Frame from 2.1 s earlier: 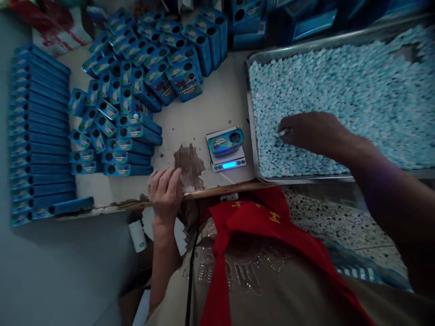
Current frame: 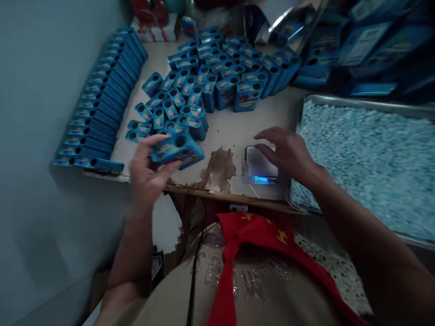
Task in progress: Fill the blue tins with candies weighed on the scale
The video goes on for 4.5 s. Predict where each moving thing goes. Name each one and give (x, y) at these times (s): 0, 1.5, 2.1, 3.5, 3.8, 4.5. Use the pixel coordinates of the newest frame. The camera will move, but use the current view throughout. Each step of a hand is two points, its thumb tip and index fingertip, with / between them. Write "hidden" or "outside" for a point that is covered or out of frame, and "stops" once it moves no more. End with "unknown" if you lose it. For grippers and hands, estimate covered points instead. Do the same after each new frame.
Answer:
blue candy tin: (177, 149) (278, 153) (92, 117) (115, 152) stops
left hand: (189, 160)/(168, 139) (274, 163)/(290, 134) (108, 116)/(92, 112) unknown
right hand: (259, 144)/(253, 141) (295, 138)/(291, 137) (246, 151)/(243, 151) (298, 152)/(303, 140) (310, 178)/(301, 165) (325, 166)/(323, 167)

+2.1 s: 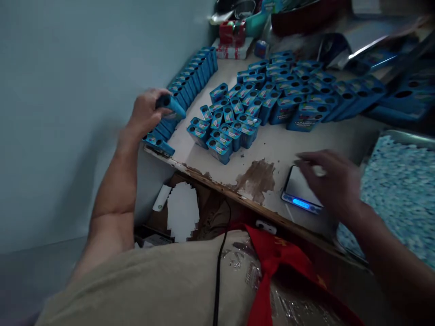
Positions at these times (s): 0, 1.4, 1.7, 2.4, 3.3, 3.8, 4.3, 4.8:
blue candy tin: (171, 105) (183, 136) stops
pinch of pale blue candies: hidden hidden hidden hidden hidden hidden (392, 215) (414, 192)
right hand: (295, 164)/(290, 164) (359, 183)/(371, 172) (366, 219)/(355, 201) (395, 211)/(392, 210) unknown

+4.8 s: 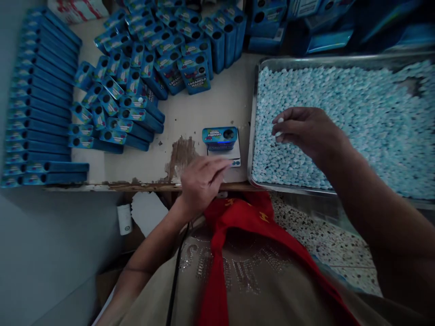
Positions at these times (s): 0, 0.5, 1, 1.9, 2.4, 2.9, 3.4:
pinch of pale blue candies: (279, 126) (234, 116) (278, 116) (241, 120) (233, 124) (238, 122) hidden
left hand: (228, 164)/(233, 161) (187, 141)/(186, 139) (210, 135)/(204, 135) (171, 136)/(163, 138) (164, 140)/(162, 145) (171, 140)/(165, 141) (224, 150)/(231, 122)
right hand: (268, 133)/(274, 127) (215, 130)/(226, 122) (268, 115)/(279, 116) (225, 129)/(238, 127) (220, 136)/(231, 130) (224, 135)/(233, 130) (276, 126)/(269, 113)

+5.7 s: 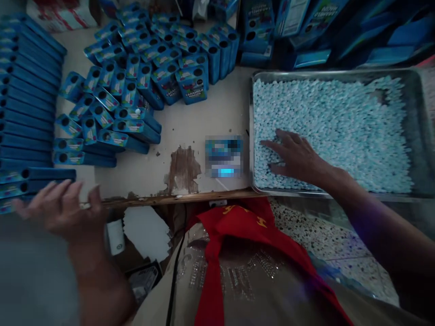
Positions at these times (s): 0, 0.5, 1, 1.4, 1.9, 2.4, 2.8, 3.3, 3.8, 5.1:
blue candy tin: (224, 149) (224, 149) (224, 149) (224, 149) (224, 149) (224, 149) (227, 147) (225, 146) (230, 135) outside
pinch of pale blue candies: hidden (289, 148) (266, 137) (249, 139) (243, 137) (296, 143) (301, 151) hidden hidden hidden
right hand: (275, 159)/(265, 145) (287, 153)/(282, 152) (267, 144)/(258, 145) (249, 142)/(238, 146) (240, 144)/(230, 144) (289, 139)/(294, 134) (294, 146)/(299, 141) (283, 141)/(282, 133) (244, 135)/(248, 133) unknown

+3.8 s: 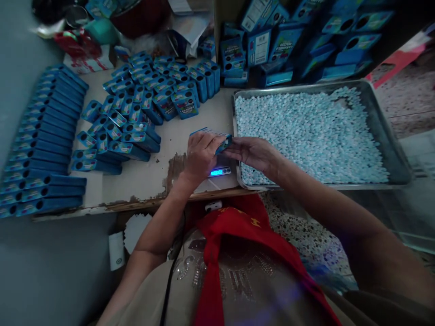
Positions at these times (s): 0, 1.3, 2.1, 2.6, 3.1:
blue candy tin: (217, 141) (37, 127) (68, 184) (67, 180) hidden
blue candy tin: (128, 150) (128, 150) (132, 160) (155, 168) (211, 152)
left hand: (217, 146)/(225, 140) (66, 128)/(42, 118) (80, 175)/(80, 173) (77, 167)/(72, 173) unknown

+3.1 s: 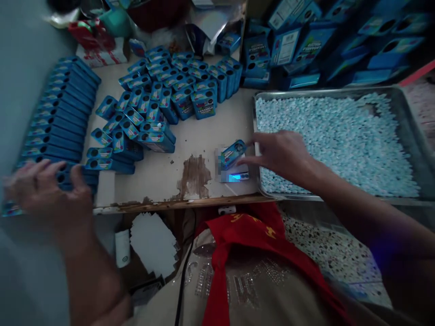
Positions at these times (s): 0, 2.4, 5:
blue candy tin: (232, 154) (264, 123) (271, 133)
right hand: (239, 158)/(248, 146) (269, 119)/(264, 127) (269, 128)/(273, 137)

